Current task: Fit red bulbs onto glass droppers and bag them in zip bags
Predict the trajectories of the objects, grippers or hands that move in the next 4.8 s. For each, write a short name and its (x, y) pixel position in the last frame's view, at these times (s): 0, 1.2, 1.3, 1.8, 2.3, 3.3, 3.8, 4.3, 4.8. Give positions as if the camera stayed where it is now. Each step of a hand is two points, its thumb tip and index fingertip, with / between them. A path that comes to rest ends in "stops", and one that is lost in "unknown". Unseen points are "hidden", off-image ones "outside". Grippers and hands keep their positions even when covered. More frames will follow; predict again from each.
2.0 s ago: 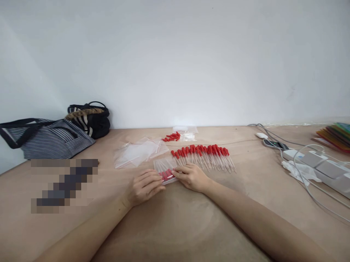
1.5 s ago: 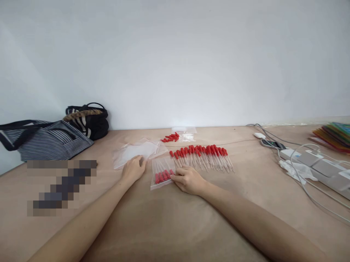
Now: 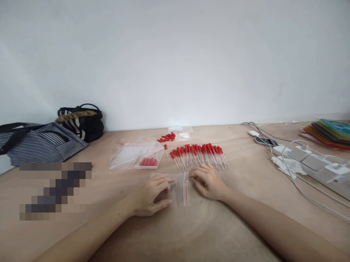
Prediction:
clear zip bag: (171, 188) (162, 187) (163, 188) (165, 187) (162, 187) (164, 188) stops
glass dropper with red bulb: (166, 151) (166, 151) (166, 151) (166, 151) (165, 149) (192, 175) (197, 184) (194, 178) (192, 175)
left hand: (170, 203)/(172, 195) (178, 210)/(176, 172) (176, 207)/(175, 170) (176, 202)/(174, 173) (171, 201)/(170, 175) (173, 202)/(173, 175) stops
right hand: (196, 180)/(191, 180) (185, 220)/(174, 201) (185, 220)/(174, 203) (182, 171)/(183, 173) (168, 153)/(168, 154) (199, 181)/(207, 190) (189, 178)/(190, 180) (201, 172)/(203, 176) (198, 171)/(201, 175)

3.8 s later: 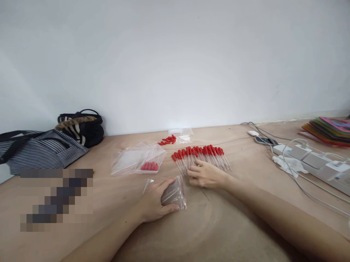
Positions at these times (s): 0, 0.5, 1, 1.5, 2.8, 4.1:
glass dropper with red bulb: (201, 187) (198, 180) (195, 177) (182, 193) (174, 198) (173, 197)
glass dropper with red bulb: hidden hidden hidden hidden (183, 158) (192, 186)
right hand: (192, 180)/(193, 183) (204, 174)/(206, 178) (201, 173)/(204, 177) (190, 194)/(184, 195) (180, 160)/(184, 153) (197, 178)/(193, 174)

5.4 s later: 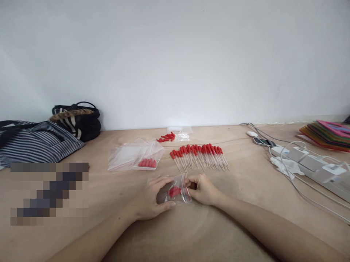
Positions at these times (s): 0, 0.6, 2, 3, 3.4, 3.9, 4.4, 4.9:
glass dropper with red bulb: hidden hidden hidden (202, 169) (193, 178) (181, 191) hidden hidden
glass dropper with red bulb: hidden hidden (188, 173) (175, 174) stops
right hand: (180, 192)/(183, 194) (203, 167)/(206, 170) (195, 178)/(200, 181) (204, 162)/(205, 158) (194, 179)/(197, 175) (187, 190)/(178, 193) (184, 190)/(181, 191) (170, 172)/(172, 169)

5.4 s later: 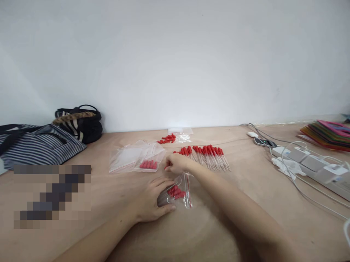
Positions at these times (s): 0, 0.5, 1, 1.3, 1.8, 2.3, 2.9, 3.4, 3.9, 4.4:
glass dropper with red bulb: (168, 169) (205, 173) (202, 175) (202, 174) (195, 174) (179, 182) hidden hidden hidden hidden
left hand: (173, 208)/(175, 184) (170, 206)/(174, 183) (171, 205)/(173, 183) (171, 205)/(174, 183) (172, 205)/(175, 181) (173, 205)/(175, 179) (172, 203)/(172, 177) stops
right hand: (168, 169)/(167, 169) (211, 157)/(210, 157) (210, 163)/(210, 163) (210, 162)/(212, 163) (201, 168)/(204, 168) (183, 180)/(183, 178) (178, 179)/(185, 182) (190, 196)/(193, 193) (186, 188)/(192, 187) (202, 163)/(205, 166)

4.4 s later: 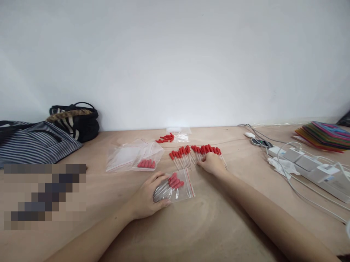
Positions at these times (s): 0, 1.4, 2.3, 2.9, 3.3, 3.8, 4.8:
glass dropper with red bulb: (197, 158) (182, 174) (190, 181) (185, 189) (181, 193) hidden hidden
left hand: (168, 201)/(170, 177) (168, 201)/(170, 177) (169, 202)/(170, 177) (169, 202)/(171, 179) (168, 205)/(169, 179) (168, 201)/(170, 179) (160, 190)/(173, 187)
right hand: (200, 163)/(203, 166) (178, 171)/(176, 164) (192, 178)/(199, 177) (189, 194)/(191, 187) (189, 196)/(186, 196) (180, 197)/(184, 196) (191, 191)/(183, 191)

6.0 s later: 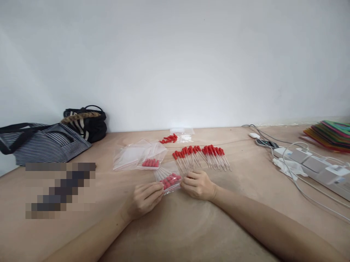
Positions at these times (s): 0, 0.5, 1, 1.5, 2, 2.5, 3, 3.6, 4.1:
clear zip bag: (168, 179) (169, 177) (167, 176) (169, 178) (170, 183) (160, 195) (156, 156) stops
empty clear zip bag: hidden hidden hidden hidden hidden hidden hidden (127, 154) (155, 191)
left hand: (160, 193)/(166, 194) (165, 190)/(169, 191) (167, 189)/(170, 192) (161, 189)/(163, 194) (156, 189)/(169, 187) (140, 198)/(154, 193) (147, 157)/(153, 158) (127, 161)/(126, 164) (162, 186)/(152, 198)
right hand: (182, 185)/(183, 186) (180, 186)/(180, 186) (173, 188)/(174, 189) (180, 183)/(181, 185) (182, 189)/(185, 189) (188, 187)/(186, 187) (188, 183)/(186, 183) stops

